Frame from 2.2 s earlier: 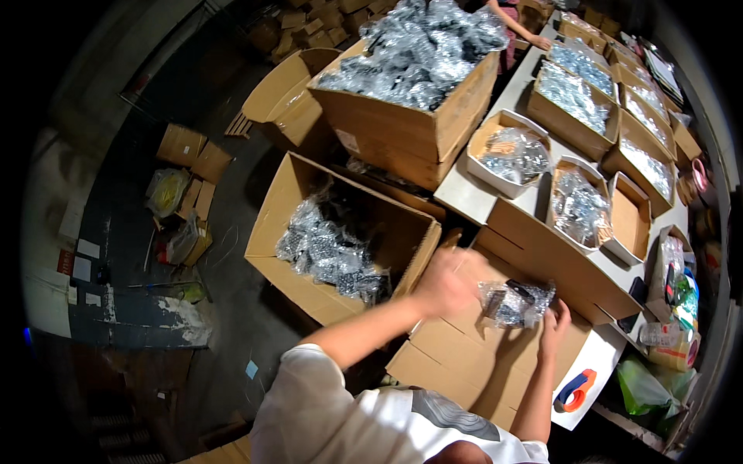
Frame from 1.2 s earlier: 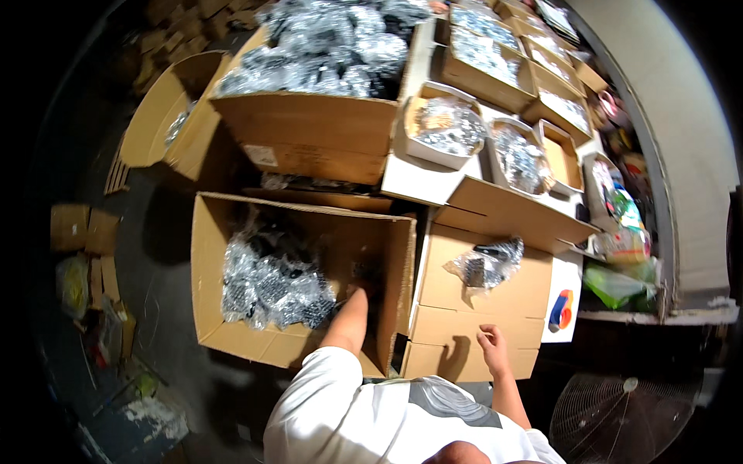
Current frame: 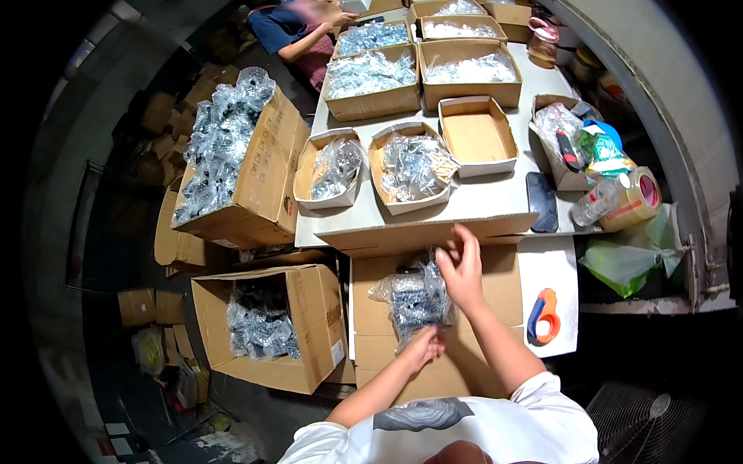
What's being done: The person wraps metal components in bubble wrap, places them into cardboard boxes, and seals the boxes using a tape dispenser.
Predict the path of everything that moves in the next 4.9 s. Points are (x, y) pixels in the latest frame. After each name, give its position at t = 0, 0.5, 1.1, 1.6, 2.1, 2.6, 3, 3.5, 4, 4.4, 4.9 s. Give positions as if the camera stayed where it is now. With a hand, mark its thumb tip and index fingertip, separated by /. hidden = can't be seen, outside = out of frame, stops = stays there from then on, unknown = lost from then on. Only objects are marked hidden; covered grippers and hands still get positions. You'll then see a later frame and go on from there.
folding cardboard box: (447, 331) (447, 331) (447, 331) (447, 331) (447, 331) (447, 331) (447, 331) (433, 335) (426, 312) (431, 302) (442, 294)
white cardboard tray: (411, 168) (408, 161) (408, 178) (404, 174) (426, 198) (517, 314) (467, 289) (513, 294) (471, 146) (410, 156) (410, 156)
bunch of clear hardware bags: (413, 167) (411, 159) (414, 177) (415, 174) (407, 234) (455, 375) (414, 370) (355, 359) stops
left hand: (429, 328)/(434, 332) (421, 330)/(405, 305) (456, 216)/(458, 205) (415, 200)/(402, 191) (444, 287)/(420, 270) (488, 349)/(483, 337) (441, 332)/(443, 313) (423, 398)/(447, 385) (430, 322)/(423, 298) (435, 302)/(413, 268) (425, 313)/(426, 293)
right hand: (435, 254)/(456, 228) (407, 200)/(412, 195) (410, 216)/(423, 218) (410, 210)/(417, 205) (458, 283)/(456, 262) (501, 362)/(527, 343) (465, 337)/(475, 333) (499, 337)/(530, 339) (497, 198)/(486, 203) (423, 259)/(438, 220) (529, 317)/(540, 309)

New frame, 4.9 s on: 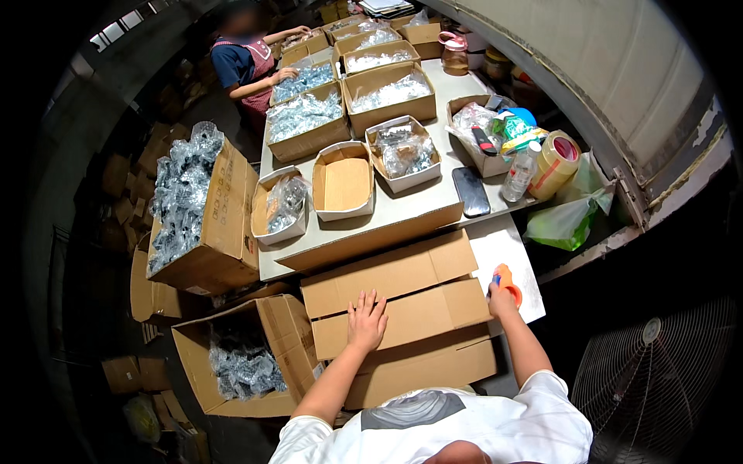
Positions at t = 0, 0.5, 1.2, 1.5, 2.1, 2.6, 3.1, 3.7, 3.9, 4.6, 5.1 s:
folding cardboard box: (397, 297) (388, 298) (398, 299) (390, 305) (389, 300) (387, 289) (384, 292) (378, 314) (378, 331) (389, 335) (399, 330)
blue and orange tape dispenser: (505, 287) (393, 317) (394, 341) (391, 339) (360, 361) (370, 372) (340, 299) (305, 354) (305, 354) (305, 354) (314, 343)
left hand: (385, 317)/(381, 298) (379, 286)/(389, 291) (377, 254)/(373, 253) (387, 331)/(381, 302) (401, 338)/(383, 298) (398, 326)/(389, 288) (403, 331)/(394, 310) (356, 334)/(375, 345) (352, 360)/(359, 363) (366, 331)/(337, 328) (363, 332)/(357, 334)
right hand: (487, 297)/(495, 288) (401, 338)/(412, 315) (404, 359)/(419, 339) (405, 351)/(416, 328) (399, 349)/(407, 326) (414, 356)/(418, 342) (403, 297)/(394, 283) (328, 288)/(333, 275) (335, 309)/(334, 299) (327, 306)/(343, 290) (394, 337)/(398, 318)

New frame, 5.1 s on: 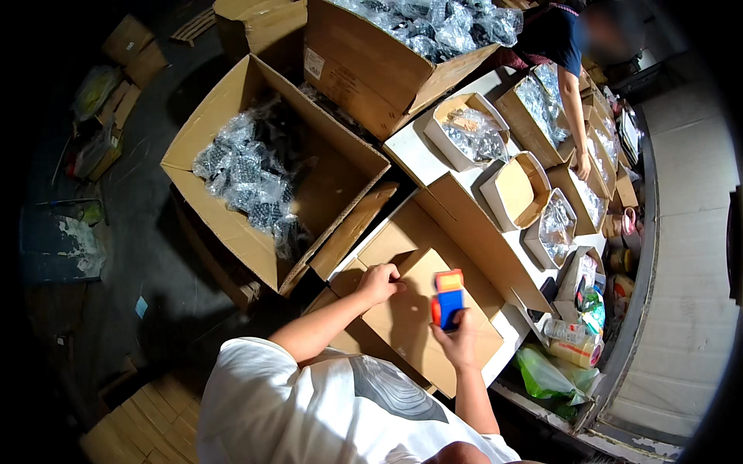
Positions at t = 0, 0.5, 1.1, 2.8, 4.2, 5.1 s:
folding cardboard box: (427, 319) (429, 323) (432, 323) (434, 343) (430, 348) (409, 321)
blue and orange tape dispenser: (448, 299) (405, 294) (431, 322) (424, 332) (474, 366) (494, 361)
left hand: (403, 285)/(395, 280) (385, 260)/(395, 266) (388, 268)/(387, 275) (463, 318)/(454, 315) (447, 337)/(433, 329) (414, 366)/(423, 341)
right hand: (432, 326)/(454, 321) (417, 320)/(419, 289) (440, 347)/(437, 315) (438, 367)/(436, 358) (474, 369)/(474, 366) (471, 365)/(483, 363)

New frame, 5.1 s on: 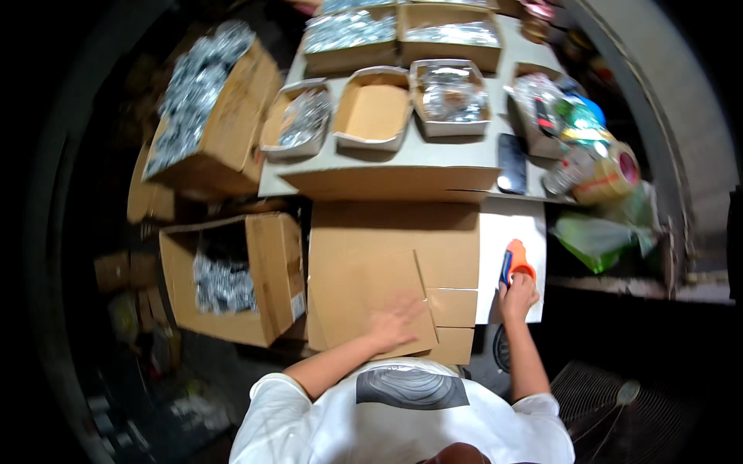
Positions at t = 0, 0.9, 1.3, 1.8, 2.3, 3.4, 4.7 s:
folding cardboard box: (371, 302) (279, 463) outside hidden hidden hidden hidden
left hand: (420, 334)/(416, 305) outside/(267, 443) outside outside outside (252, 290)/(256, 286) (268, 235)/(262, 235)
right hand: (504, 286)/(515, 275) (280, 400)/(286, 398) outside outside (270, 394)/(269, 384) (257, 247)/(258, 242) (335, 258)/(347, 237)

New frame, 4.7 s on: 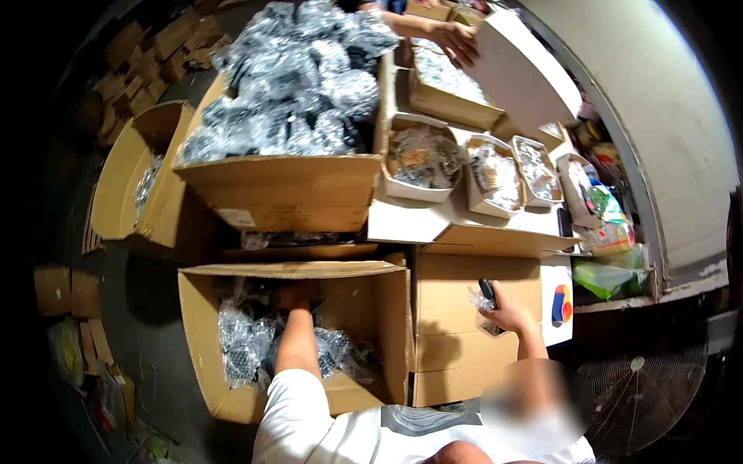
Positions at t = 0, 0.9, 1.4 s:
bubble-wrapped metal component: (488, 305) (476, 285) (476, 285)
bubble-wrapped metal component: hidden (453, 324) (444, 340)
left hand: (301, 283)/(289, 281) (459, 367)/(463, 363) (452, 338)/(448, 329)
right hand: (482, 310)/(489, 289) (468, 329)/(460, 305) (486, 329)/(488, 317)

